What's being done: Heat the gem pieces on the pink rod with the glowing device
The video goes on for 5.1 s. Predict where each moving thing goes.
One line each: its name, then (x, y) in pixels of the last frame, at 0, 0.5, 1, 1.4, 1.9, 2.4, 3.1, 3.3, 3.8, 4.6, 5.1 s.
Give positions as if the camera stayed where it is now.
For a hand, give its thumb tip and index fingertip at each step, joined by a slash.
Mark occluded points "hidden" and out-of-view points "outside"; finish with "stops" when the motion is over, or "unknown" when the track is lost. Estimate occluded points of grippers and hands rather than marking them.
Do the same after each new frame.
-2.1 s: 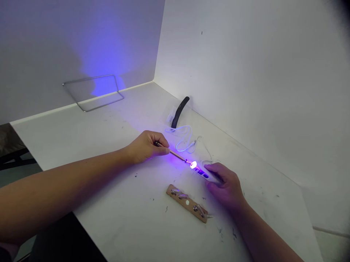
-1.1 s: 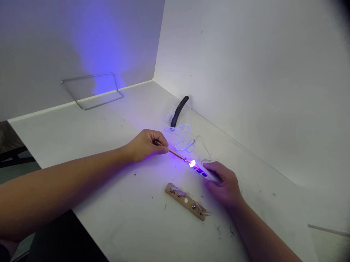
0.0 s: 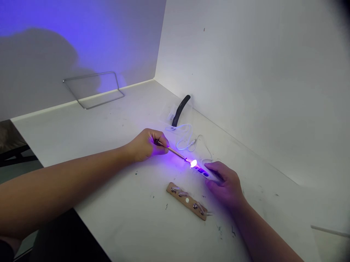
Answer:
pink metal rod: (171, 150) (172, 150) (171, 148) (171, 147) (172, 149) (177, 156) (179, 158) (179, 159) (178, 161) (173, 149) (170, 145)
white handheld UV lamp: (208, 172) (207, 172) (208, 170) (209, 163) (208, 166) (205, 167) stops
nail tip on metal holder: (189, 161) (189, 162) (189, 160) (190, 158) (191, 161) (198, 168) (198, 171) (199, 173) (196, 178) (200, 178) (190, 205)
left hand: (168, 152)/(166, 149) (168, 151)/(167, 149) (167, 148)/(166, 146) (167, 146)/(165, 144) (168, 149)/(166, 145) (173, 156)/(171, 151) (175, 157)/(172, 153) (175, 158)/(173, 153) (175, 159)/(173, 154) (168, 149)/(166, 144) (165, 146)/(163, 141)
right hand: (208, 178)/(204, 166) (210, 178)/(205, 166) (211, 175)/(208, 164) (210, 168)/(212, 159) (207, 170)/(210, 159) (200, 173)/(197, 166) (197, 173)/(197, 167) (198, 173)/(203, 162) (197, 178)/(203, 160) (202, 178)/(204, 156) (194, 201)/(185, 175)

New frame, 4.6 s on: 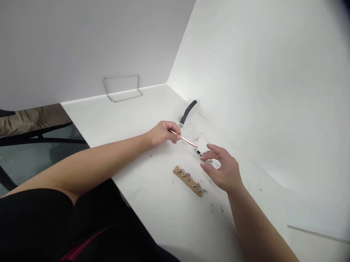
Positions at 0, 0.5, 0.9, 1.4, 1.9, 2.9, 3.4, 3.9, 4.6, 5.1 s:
nail tip on metal holder: (202, 161) (193, 180) (189, 180) stops
right hand: (203, 162)/(207, 145) (196, 178)/(191, 159) (194, 179)/(186, 162) (193, 180)/(185, 164) (192, 178)/(185, 165) (200, 186)/(194, 165) (197, 185)/(189, 170) (200, 183)/(191, 169) (198, 183)/(189, 172) (199, 182)/(190, 168)

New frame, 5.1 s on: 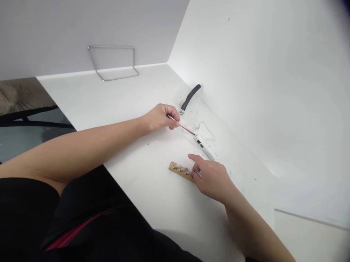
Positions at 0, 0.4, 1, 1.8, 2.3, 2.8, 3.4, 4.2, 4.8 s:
pink metal rod: (182, 126) (182, 126) (182, 126) (188, 137) (188, 135) (183, 126) stops
nail tip on metal holder: (194, 173) (195, 170) (200, 166) (204, 145) (206, 143) (201, 133) (198, 132) (197, 134) (195, 135)
left hand: (177, 125)/(178, 122) (178, 125)/(178, 122) (178, 125)/(178, 122) (183, 136)/(182, 133) (183, 134)/(181, 131) (179, 127)/(177, 124) (177, 125)/(176, 123) stops
right hand: (197, 172)/(189, 158) (199, 169)/(191, 156) (205, 166)/(198, 151) (206, 146)/(213, 137) (214, 144)/(219, 134) (203, 146)/(205, 141) (205, 147)/(206, 140) (209, 152)/(207, 143) (208, 154)/(205, 145)

